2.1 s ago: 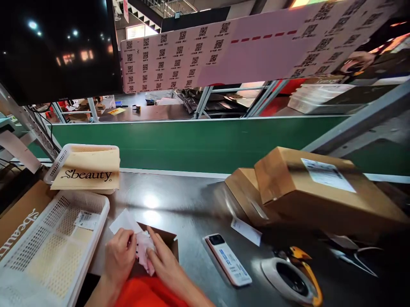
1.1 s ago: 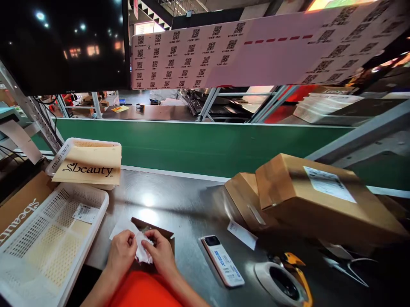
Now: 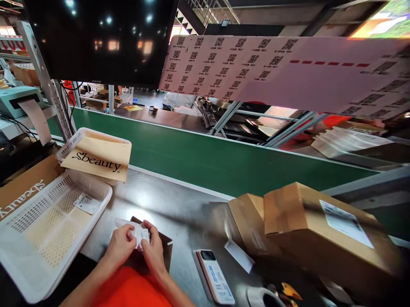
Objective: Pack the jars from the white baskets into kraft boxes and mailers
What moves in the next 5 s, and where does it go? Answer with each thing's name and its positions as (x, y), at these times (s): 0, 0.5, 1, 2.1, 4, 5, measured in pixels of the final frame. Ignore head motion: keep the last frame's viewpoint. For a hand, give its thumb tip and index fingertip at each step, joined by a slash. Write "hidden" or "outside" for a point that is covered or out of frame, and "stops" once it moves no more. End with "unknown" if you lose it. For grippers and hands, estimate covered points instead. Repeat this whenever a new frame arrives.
white paper label slip: (135, 233) (141, 239) (144, 236) (155, 247) outside outside
left hand: (133, 238)/(136, 231) (139, 241)/(141, 236) (143, 234)/(140, 230) (153, 234)/(155, 239) outside outside

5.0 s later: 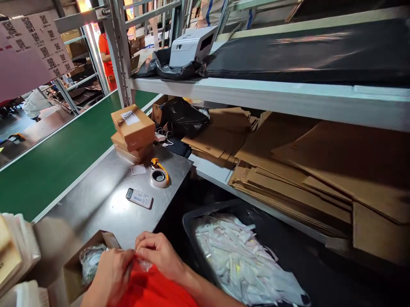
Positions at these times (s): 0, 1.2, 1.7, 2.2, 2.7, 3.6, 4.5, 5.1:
white paper label slip: (139, 266) (90, 266) (89, 269) (84, 293) outside outside (95, 267) (98, 256)
left hand: (130, 258)/(133, 268) (70, 256)/(86, 248) (66, 264)/(82, 252) (61, 292)/(74, 277) outside outside (74, 283)/(71, 270) (97, 262)/(94, 248)
right hand: (137, 252)/(135, 259) (185, 211)/(188, 215) unknown

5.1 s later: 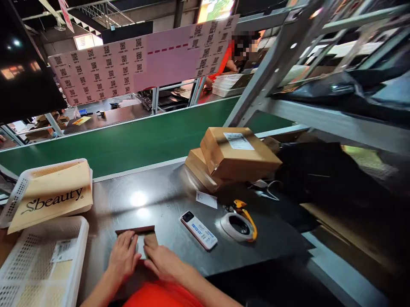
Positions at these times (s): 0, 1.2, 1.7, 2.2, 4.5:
small kraft box: (138, 243) (138, 256) (124, 264) (117, 264) (145, 247)
yellow tape dispenser with tape roll: (239, 223) (193, 227) (149, 254) (143, 257) (178, 250)
left hand: (139, 252)/(138, 237) (131, 257)/(136, 250) (118, 254)/(122, 247) (126, 249)/(130, 263) (120, 234)/(118, 239)
right hand: (147, 264)/(143, 251) (202, 235)/(189, 217) (166, 252)/(149, 248) (166, 261)/(147, 255) (188, 266)/(173, 254)

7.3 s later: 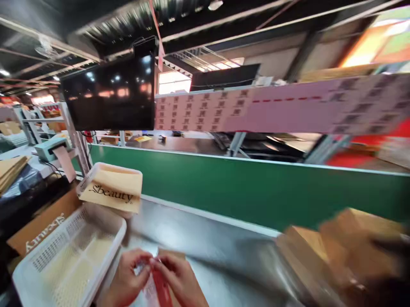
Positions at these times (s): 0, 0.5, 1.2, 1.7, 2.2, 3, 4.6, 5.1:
printed shipping label: (156, 286) outside outside outside outside outside outside (188, 298)
left hand: (151, 276)/(157, 267) (171, 288)/(171, 298) (176, 289)/(176, 301) (182, 300)/outside unknown
right hand: (161, 275)/(157, 275) (174, 295)/(172, 300) (180, 296)/(171, 290) (182, 305)/(179, 306) outside (181, 306)/(174, 304) outside (193, 280)/(193, 278)

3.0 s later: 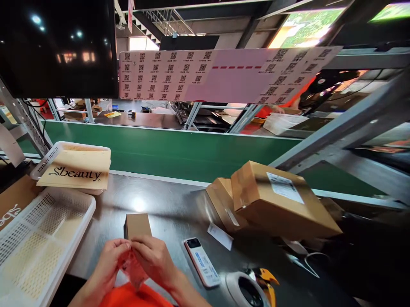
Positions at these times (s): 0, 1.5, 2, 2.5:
printed shipping label: (133, 268) (128, 266) (141, 234) (138, 236)
label backing sheet: hidden (113, 272) (104, 281) hidden
left hand: (134, 242)/(133, 247) (122, 244)/(116, 255) (104, 261)/(104, 265) (131, 276)/(135, 249)
right hand: (135, 246)/(130, 246) (145, 274)/(141, 281) (146, 221)/(146, 219) (143, 234)/(138, 219)

